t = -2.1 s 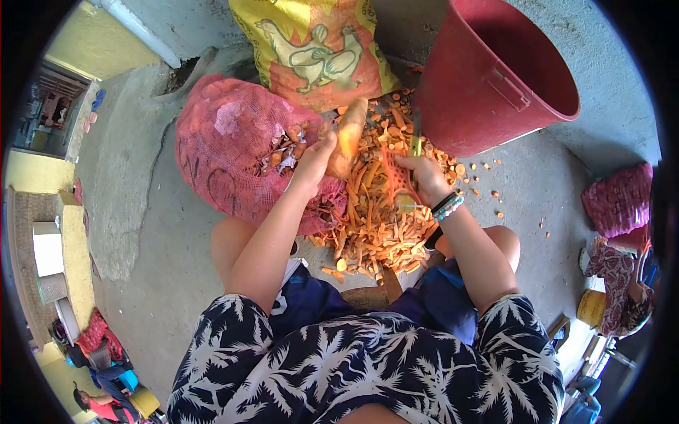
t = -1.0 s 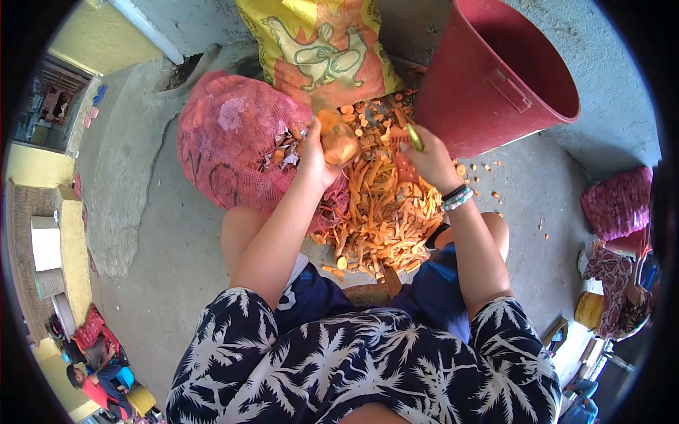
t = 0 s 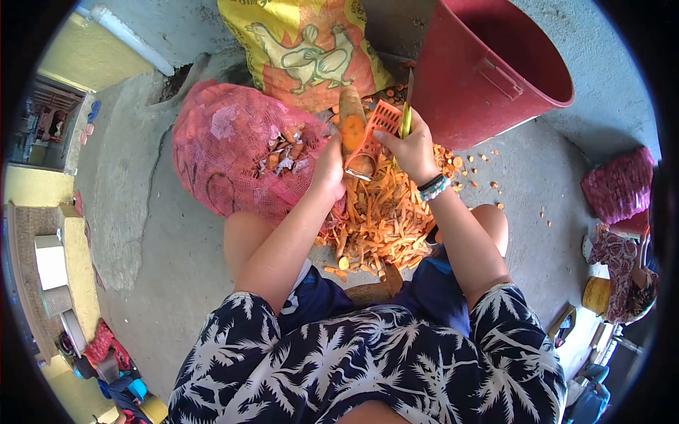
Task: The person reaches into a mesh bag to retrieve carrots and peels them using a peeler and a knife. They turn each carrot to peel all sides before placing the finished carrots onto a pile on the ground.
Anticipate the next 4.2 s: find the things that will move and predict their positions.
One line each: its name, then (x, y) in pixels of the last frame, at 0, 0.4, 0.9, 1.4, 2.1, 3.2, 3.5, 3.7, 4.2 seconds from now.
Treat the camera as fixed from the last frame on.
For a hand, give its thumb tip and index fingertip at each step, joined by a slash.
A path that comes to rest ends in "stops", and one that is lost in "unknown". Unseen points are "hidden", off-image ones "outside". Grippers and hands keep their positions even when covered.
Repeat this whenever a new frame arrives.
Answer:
orange plastic peeler: (375, 138) (417, 106) (419, 107) (377, 142) (372, 140) (370, 143) (418, 106) (373, 142) (367, 147)
knife with yellow-green handle: (406, 114) (452, 108) (456, 110) (411, 127) (405, 124) (401, 128) (456, 111) (407, 127) (398, 128)
right hand: (377, 133)/(386, 116) (422, 104)/(433, 94) (428, 102)/(441, 94) (382, 137)/(396, 117) (384, 130)/(394, 113) (376, 133)/(389, 117) (420, 106)/(434, 97) (380, 135)/(389, 114) (369, 144)/(373, 118)

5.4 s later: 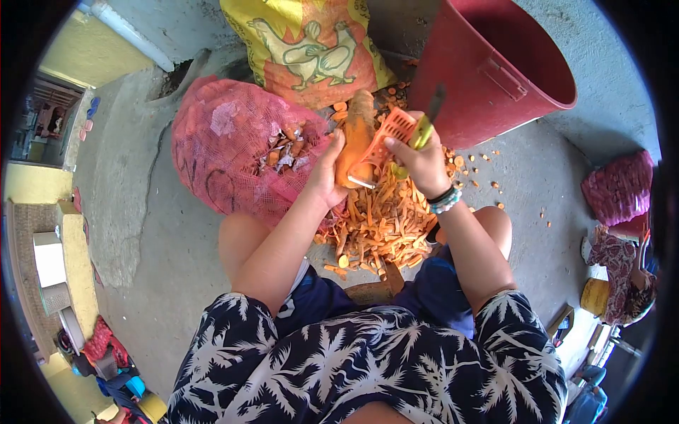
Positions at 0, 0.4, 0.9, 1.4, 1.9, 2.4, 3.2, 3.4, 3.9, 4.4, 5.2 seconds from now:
large carrot: (356, 139) (359, 140) (359, 140) (359, 153) (362, 154) (328, 127) (327, 129) (325, 128) (346, 126) (348, 134) (325, 122)
orange plastic peeler: (383, 145) (400, 121) (389, 125) (368, 153) (396, 116) (380, 200) (374, 193) (370, 196) (380, 219) (375, 233) hidden
knife with yellow-green handle: (422, 131) (439, 120) (419, 122) (406, 132) (437, 108) (365, 173) (359, 162) (358, 160) (360, 170) (355, 190) (389, 178)
left hand: (334, 131)/(363, 135) (330, 127)/(363, 137) (335, 135)/(361, 139) (332, 136)/(363, 144) (329, 136)/(362, 143) (297, 125)/(323, 114) (294, 133)/(313, 119) (293, 130)/(309, 116) (307, 121)/(339, 117) (348, 164)/(344, 124) (318, 127)/(326, 113)
right hand: (392, 135)/(403, 113) (405, 119)/(418, 102) (394, 124)/(406, 111) (376, 149)/(380, 120) (400, 117)/(410, 99) (384, 184)/(389, 173) (380, 172)/(383, 161) (371, 178)/(374, 169) (365, 205)/(360, 203) (359, 225)/(350, 221) (395, 203)/(391, 190)

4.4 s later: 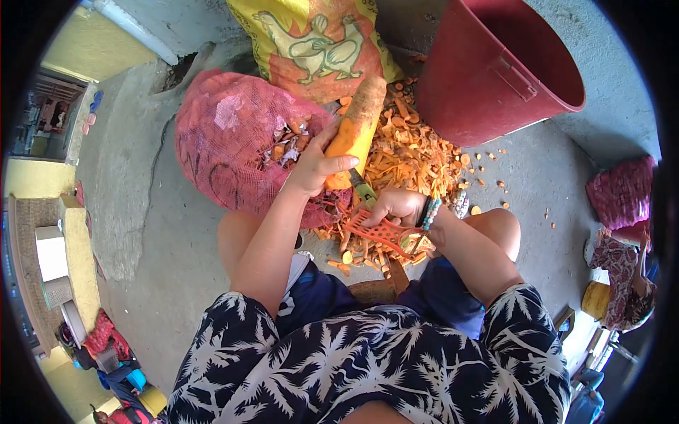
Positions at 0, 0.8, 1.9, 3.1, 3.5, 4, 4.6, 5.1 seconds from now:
large carrot: (356, 130) (332, 117) (355, 145) (379, 167) (352, 147) (374, 166) (367, 157) (343, 149)
orange plastic peeler: (382, 232) hidden (415, 120) (422, 96) (395, 144) (436, 92) (389, 142) (399, 134)
knife with yellow-green handle: (362, 188) (397, 176) (455, 117) (454, 101) (438, 137) (463, 99) (425, 127) (441, 136)
left hand: (357, 161)/(353, 120) (325, 123)/(334, 108) (344, 138)/(365, 142) (359, 144)/(382, 156) (341, 134)/(366, 138) (355, 146)/(379, 154) (346, 138)/(375, 146) (328, 131)/(351, 134)
right hand: (366, 223)/(356, 219) (402, 202)/(398, 188) (423, 116)/(433, 104) (423, 99)/(436, 85) (397, 144)/(414, 120) (436, 90)/(449, 80) (394, 137)/(405, 110) (402, 131)/(421, 115)

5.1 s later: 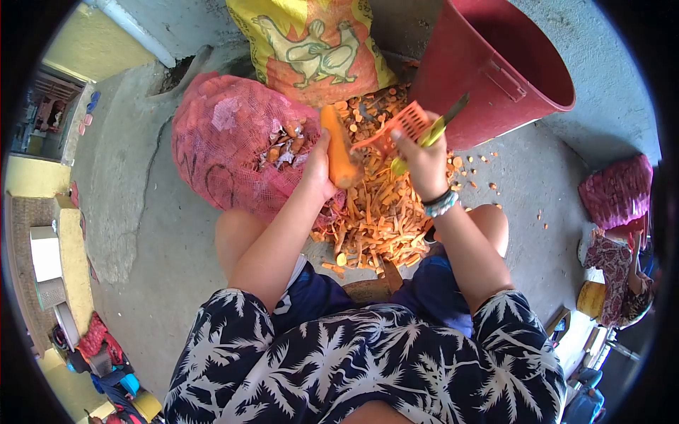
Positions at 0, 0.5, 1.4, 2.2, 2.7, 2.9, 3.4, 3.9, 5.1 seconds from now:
large carrot: (338, 147) (356, 151) (357, 156) (354, 150) (346, 154) (350, 150) (349, 149) (372, 170) (346, 146)
orange plastic peeler: (393, 131) (374, 154) (427, 122) (393, 136) (384, 146) (381, 151) (397, 121) (415, 100) (392, 136)
knife with yellow-green handle: (433, 132) (407, 128) (462, 127) (424, 137) (424, 136) (418, 135) (434, 117) (444, 103) (430, 134)
left hand: (325, 130)/(346, 133) (342, 133)/(368, 142) (371, 167)/(351, 144) (357, 157)/(346, 138) (330, 139)/(348, 141) (335, 140)/(357, 144) (338, 137)/(360, 144) (354, 151)/(375, 163) (336, 135)/(356, 144)
right hand: (396, 128)/(414, 113) (375, 146)/(384, 119) (432, 117)/(448, 107) (403, 131)/(401, 124) (390, 139)/(402, 122) (384, 145)/(394, 125) (402, 116)/(416, 103) (415, 99)/(428, 90) (396, 133)/(410, 114)

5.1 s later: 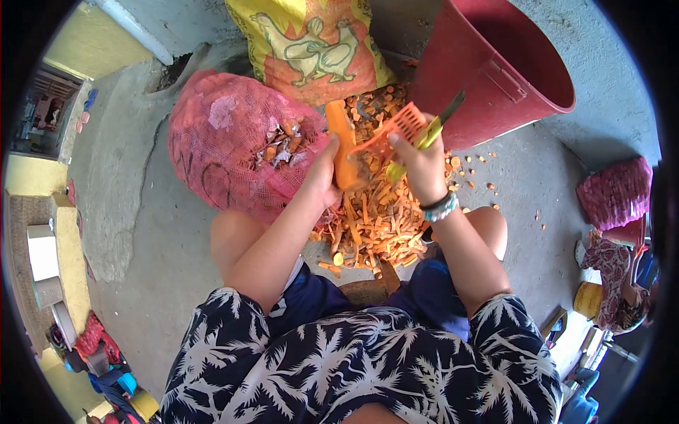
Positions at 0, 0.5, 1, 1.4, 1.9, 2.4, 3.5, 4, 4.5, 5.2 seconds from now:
large carrot: (344, 145) (337, 145) (348, 151) (366, 170) (369, 176) (369, 176) (363, 174) (371, 184) stops
orange plastic peeler: (390, 136) (399, 141) (443, 101) (402, 117) (432, 110) (435, 110) (435, 113) (455, 100) (416, 121) (445, 105)
knife with yellow-green handle: (430, 135) (437, 140) (481, 110) (433, 115) (469, 116) (467, 116) (468, 121) (485, 110) (454, 120) (467, 125)
left hand: (333, 134)/(354, 143) (334, 136)/(344, 139) (334, 138)/(354, 148) (366, 187)/(376, 163) (366, 192)/(375, 173) (365, 192)/(376, 175) (350, 184)/(372, 176) (357, 226)/(373, 182) (356, 217)/(373, 186) (346, 222)/(376, 185)
right hand: (395, 133)/(410, 113) (403, 140)/(418, 121) (447, 98)/(463, 87) (408, 115)/(422, 97) (434, 109)/(450, 100) (438, 108)/(452, 99) (443, 109)/(457, 103) (454, 96)/(468, 92) (432, 112)/(445, 100) (455, 106)/(459, 105)

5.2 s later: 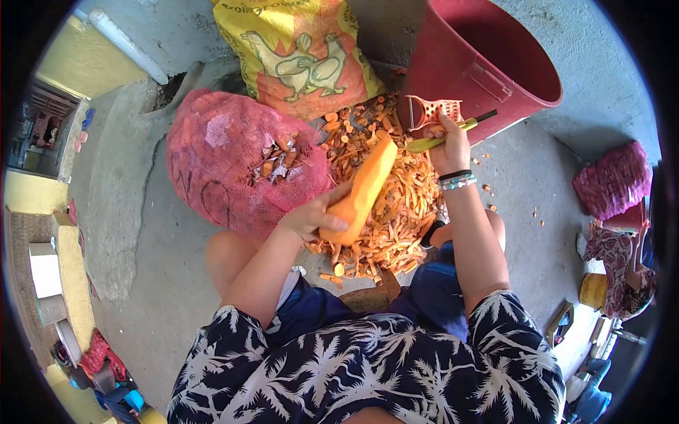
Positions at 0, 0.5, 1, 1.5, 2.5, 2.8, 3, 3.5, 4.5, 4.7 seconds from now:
large carrot: (363, 191) (351, 164) (349, 172) (320, 170) (345, 199) (347, 194) (348, 194) (350, 187) (343, 169) (353, 173)
orange plastic peeler: (431, 111) (368, 150) (412, 112) (377, 161) (422, 109) (383, 137) (428, 109) (411, 117) (388, 139) (406, 123)
knife with yellow-green handle: (454, 129) (398, 142) (444, 115) (399, 159) (452, 114) (410, 136) (461, 115) (444, 119) (428, 134) (444, 126)
left hand: (340, 231)/(368, 194) (349, 203)/(344, 171) (343, 209)/(333, 175) (294, 144)/(315, 142) (354, 205)/(359, 190) (353, 207)/(359, 187) (355, 208)/(360, 185) (361, 212)/(359, 183) (321, 158)/(355, 171) (345, 171)/(357, 172)
right hand: (441, 111)/(445, 110) (375, 140)/(388, 128) (420, 108)/(430, 104) (384, 152)/(382, 152) (424, 106)/(435, 102) (388, 133)/(400, 121) (431, 104)/(445, 101) (415, 113)/(427, 109) (397, 134)/(409, 118) (412, 122)/(423, 113)

